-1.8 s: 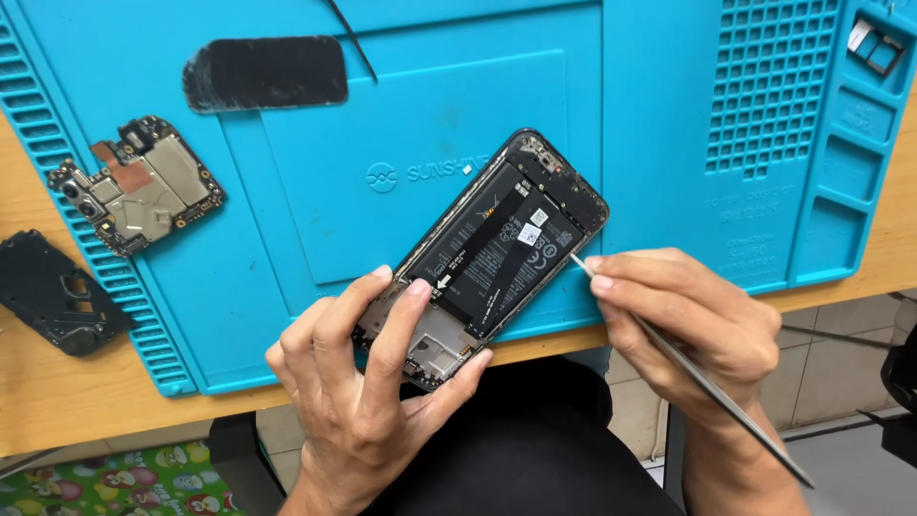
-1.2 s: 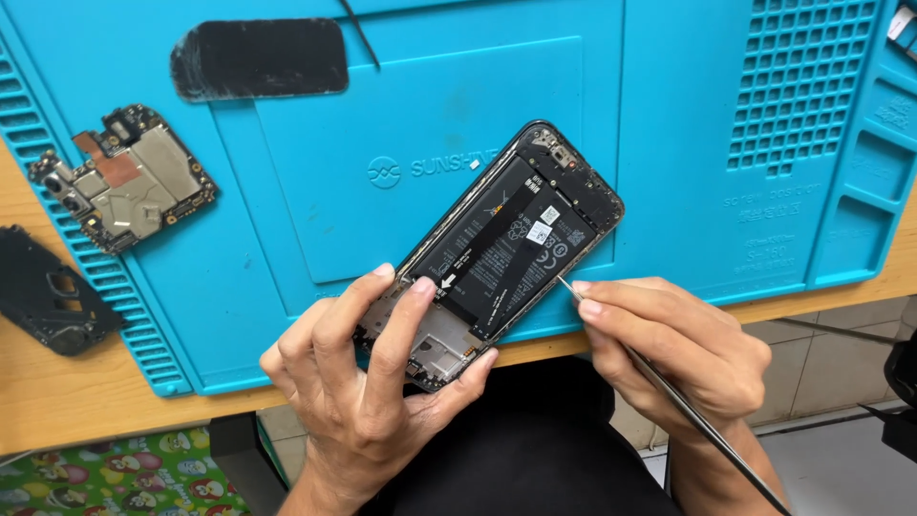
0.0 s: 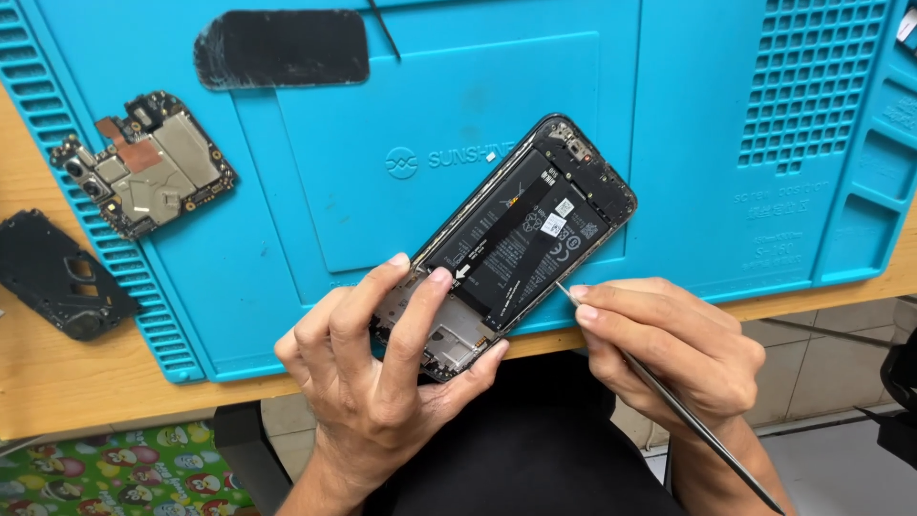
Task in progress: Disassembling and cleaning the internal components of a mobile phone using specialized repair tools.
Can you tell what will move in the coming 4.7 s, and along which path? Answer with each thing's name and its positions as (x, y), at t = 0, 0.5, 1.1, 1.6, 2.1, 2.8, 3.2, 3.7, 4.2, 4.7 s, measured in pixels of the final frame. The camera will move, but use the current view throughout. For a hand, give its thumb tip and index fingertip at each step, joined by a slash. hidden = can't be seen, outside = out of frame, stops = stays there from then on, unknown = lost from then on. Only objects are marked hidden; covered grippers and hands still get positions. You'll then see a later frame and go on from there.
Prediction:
opened phone chassis with battery: (503, 248) (506, 247) (503, 249) (504, 248) (505, 250) (503, 250) (509, 246) (502, 248) (510, 210) (512, 210)
metal tweezers: (673, 401) (672, 405) (676, 398) (674, 401) (681, 401) (681, 396) (676, 401) (712, 403) (652, 399) (653, 396)
left hand: (505, 339)/(437, 283) (505, 339)/(439, 281) (506, 337)/(441, 280) (505, 338)/(440, 282) (505, 339)/(442, 282) (506, 336)/(441, 281) (507, 336)/(442, 279) (499, 331)/(437, 272) (502, 306)/(434, 232) (501, 306)/(438, 233)
right hand: (589, 316)/(587, 314) (587, 321)/(583, 321) (589, 315)/(587, 315) (586, 317)/(583, 318) (594, 310)/(589, 315) (591, 310)/(588, 312) (591, 314)/(586, 316) (601, 329)/(602, 319) (567, 315)/(565, 304) (564, 306)/(565, 305)

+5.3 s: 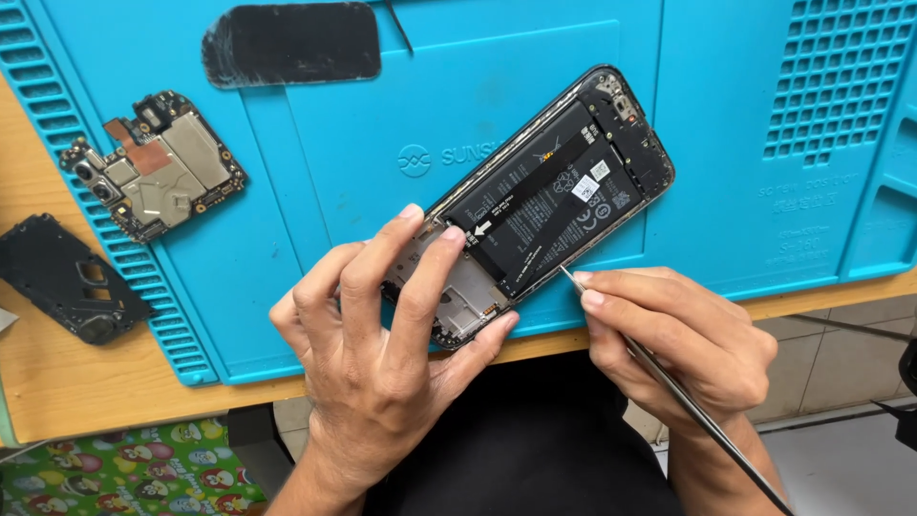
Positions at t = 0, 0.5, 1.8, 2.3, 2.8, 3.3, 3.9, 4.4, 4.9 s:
opened phone chassis with battery: (527, 208) (529, 206) (523, 209) (521, 208) (510, 213) (499, 220) (488, 222) (493, 221) (484, 218)
metal tweezers: (679, 391) (674, 396) (690, 392) (639, 409) (647, 417) (604, 435) (572, 438) (573, 435) (548, 442)
left hand: (517, 308)/(453, 235) (517, 308)/(453, 236) (513, 309)/(453, 236) (476, 336)/(439, 243) (462, 351)/(440, 249) (438, 363)/(427, 256) (433, 356)/(417, 251) (440, 341)/(418, 253) (442, 349)/(420, 253)
right hand: (589, 301)/(586, 303) (584, 306)/(584, 306) (588, 302)/(587, 300) (557, 318)/(550, 323) (533, 324)/(524, 341) (495, 343)/(490, 362) (458, 379)/(457, 374) (459, 379)/(466, 375) (447, 386)/(451, 375)

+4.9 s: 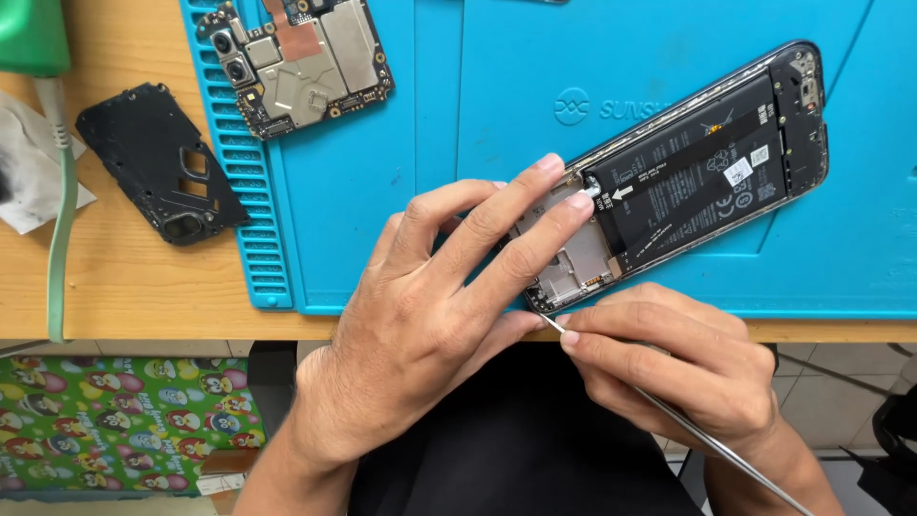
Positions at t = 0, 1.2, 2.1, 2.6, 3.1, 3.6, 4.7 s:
opened phone chassis with battery: (665, 179) (648, 179) (633, 187) (633, 185) (638, 187) (639, 188) (642, 170)
metal tweezers: (685, 421) (618, 427) (589, 343) (611, 347) (609, 346) (599, 363) (614, 266)
left hand: (571, 312)/(578, 206) (558, 305)/(521, 217) (507, 324)/(467, 240) (508, 321)/(468, 239) (510, 320)/(471, 239) (516, 322)/(475, 239) (518, 294)/(491, 193)
right hand: (568, 351)/(569, 341) (521, 304)/(523, 290) (515, 277)/(518, 273) (523, 274)/(528, 277) (525, 277)/(527, 277) (515, 268)/(518, 255) (562, 232)/(566, 223)

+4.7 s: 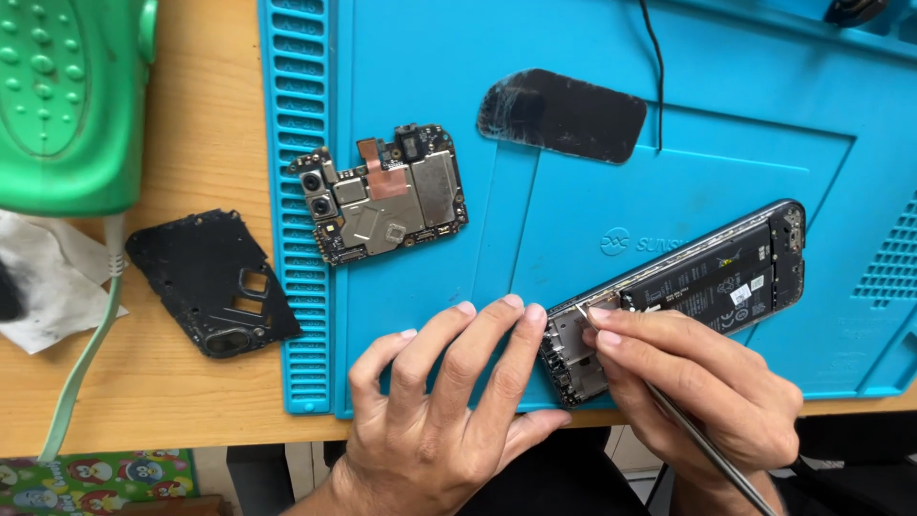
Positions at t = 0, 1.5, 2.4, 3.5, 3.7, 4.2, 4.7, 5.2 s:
opened phone chassis with battery: (673, 301) (675, 312) (781, 443) (728, 378) outside outside outside outside
metal tweezers: (681, 417) (869, 402) outside outside stops
left hand: (579, 423)/(538, 312) (607, 437)/(538, 314) outside (820, 351)/(806, 279) (899, 501)/(884, 405) outside outside outside
right hand: (598, 346)/(603, 339) (766, 341)/(767, 328) outside outside outside outside outside outside

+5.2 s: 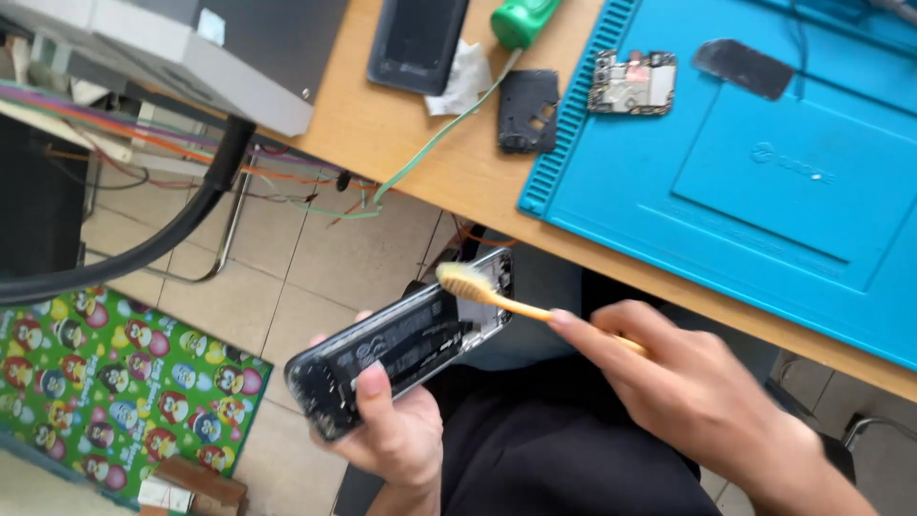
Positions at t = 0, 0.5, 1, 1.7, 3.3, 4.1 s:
opened phone chassis with battery: (404, 344) (439, 330) (633, 278) (665, 262) (742, 154) (777, 186)
yellow-orange toothbrush: (559, 318) (643, 310) (861, 288) (881, 296) outside outside
left hand: (371, 368)/(327, 337) (399, 355)/(349, 321) (569, 274)/(522, 237) (608, 257)/(556, 216) (715, 192)/(613, 154) (682, 207)/(659, 149)
right hand: (623, 334)/(582, 305) (672, 342)/(636, 305) (848, 348)/(825, 297) (903, 355)/(852, 299) outside outside

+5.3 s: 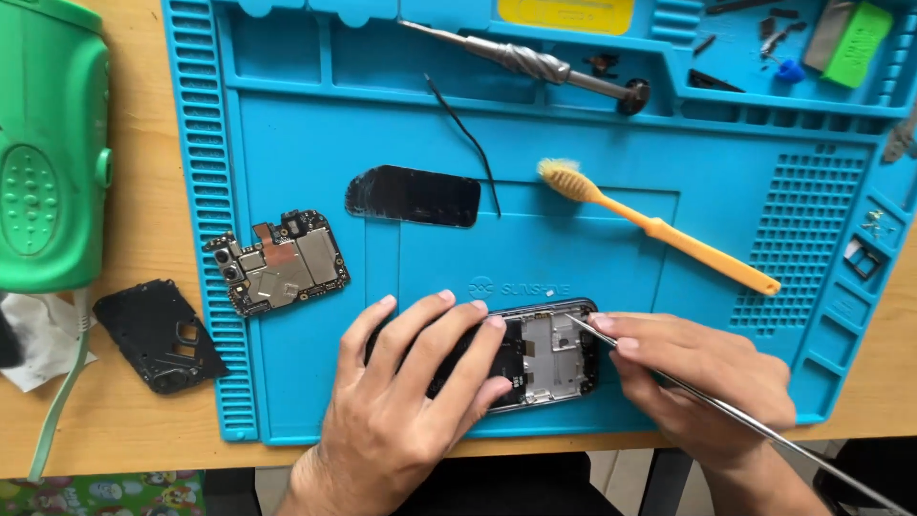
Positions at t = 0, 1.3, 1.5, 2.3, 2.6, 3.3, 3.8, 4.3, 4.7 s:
metal tweezers: (716, 406) (666, 386) (672, 376) (706, 376) (709, 366) (709, 378) (723, 416) outside outside
left hand: (513, 376)/(499, 326) (518, 367)/(503, 324) (519, 367)/(504, 325) (524, 375)/(505, 323) (522, 374)/(503, 322) (519, 373)/(505, 320) (524, 377)/(500, 319) (609, 454)/(614, 436) (621, 334)/(592, 329)
right hand: (613, 349)/(617, 344) (594, 358)/(597, 340) (596, 344)/(601, 333) (614, 331)/(618, 327) (614, 333)/(617, 323) (619, 324)/(622, 316) (624, 337)/(629, 336) outside/(675, 494) outside/(753, 509)

